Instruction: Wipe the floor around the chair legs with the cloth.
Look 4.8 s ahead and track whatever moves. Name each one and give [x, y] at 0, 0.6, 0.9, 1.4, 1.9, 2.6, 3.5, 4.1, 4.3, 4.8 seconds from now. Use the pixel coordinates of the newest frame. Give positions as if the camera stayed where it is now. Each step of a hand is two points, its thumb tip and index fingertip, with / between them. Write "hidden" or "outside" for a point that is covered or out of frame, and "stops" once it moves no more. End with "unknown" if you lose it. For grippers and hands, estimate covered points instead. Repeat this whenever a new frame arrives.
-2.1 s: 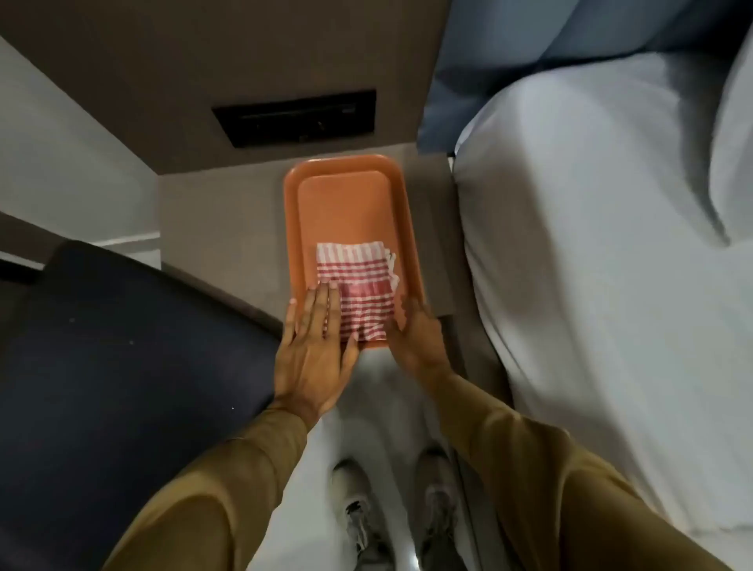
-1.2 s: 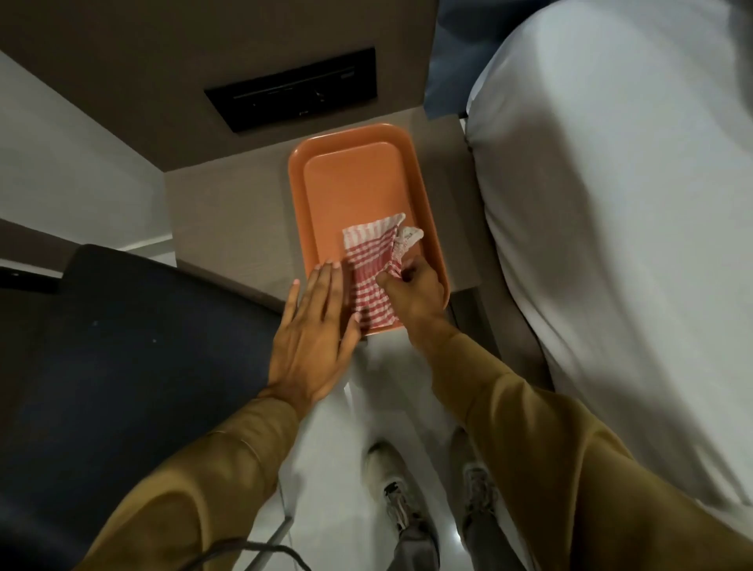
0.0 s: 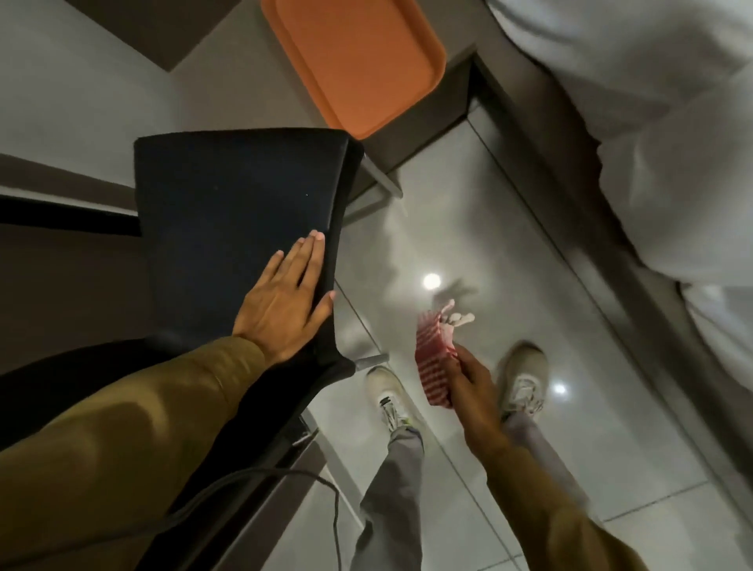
red and white checkered cloth: [435, 351] [397, 364] [356, 355] [368, 354] stops
left hand: [334, 289]/[316, 234] [351, 299]/[329, 254] stops
right hand: [445, 352]/[435, 341] [389, 389]/[397, 370] [361, 376]/[361, 359] [376, 360]/[369, 352] [379, 363]/[374, 356] [377, 362]/[374, 356] [379, 359]/[373, 354] [377, 363]/[374, 355] [381, 360]/[373, 357] [377, 369]/[377, 357]

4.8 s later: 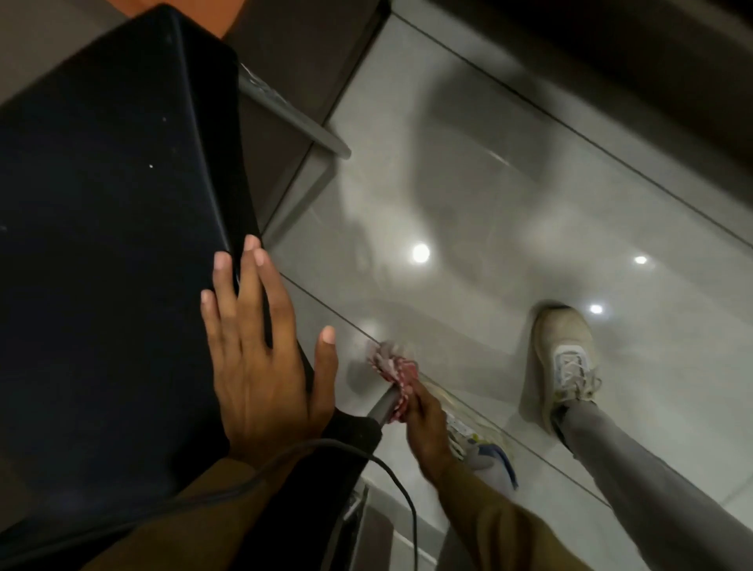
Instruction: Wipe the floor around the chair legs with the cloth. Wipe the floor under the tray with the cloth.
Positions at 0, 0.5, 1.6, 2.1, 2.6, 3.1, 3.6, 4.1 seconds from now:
red and white checkered cloth: [398, 374] [386, 395] [371, 125] [281, 106] [266, 66] [314, 105] [271, 94] [306, 100]
left hand: [319, 323]/[253, 259] [323, 325]/[264, 256] [199, 34]/outside [203, 42]/outside [197, 40]/outside [199, 22]/outside [202, 20]/outside [196, 42]/outside
right hand: [412, 396]/[406, 378] [397, 414]/[381, 399] [389, 144]/[388, 129] [291, 127]/[288, 108] [265, 82]/[260, 57] [311, 108]/[311, 107] [274, 123]/[273, 99] [311, 105]/[310, 94]

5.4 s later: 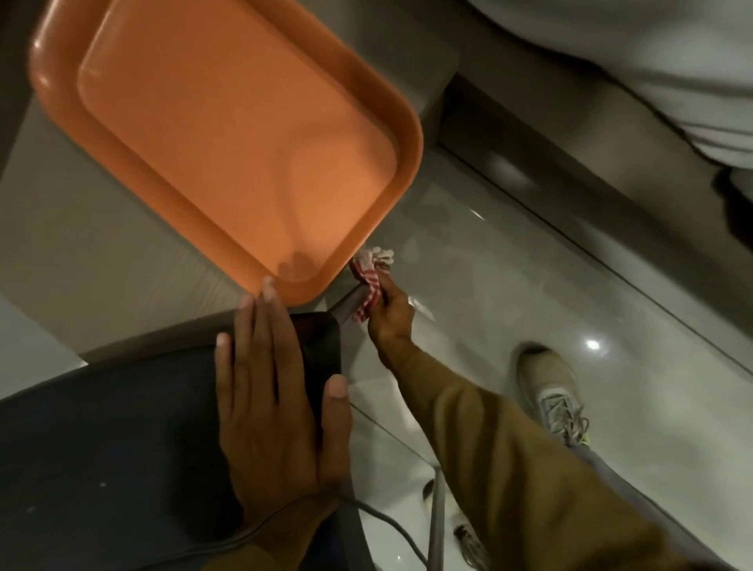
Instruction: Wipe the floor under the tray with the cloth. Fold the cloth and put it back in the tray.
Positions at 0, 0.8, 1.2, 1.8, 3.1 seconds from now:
red and white checkered cloth: [369, 277] [368, 277] [347, 296] [399, 337] [274, 179]
right hand: [373, 298]/[365, 274] [373, 297]/[368, 276] [355, 323]/[348, 284] [477, 359]/[400, 287] [275, 105]/[277, 109]

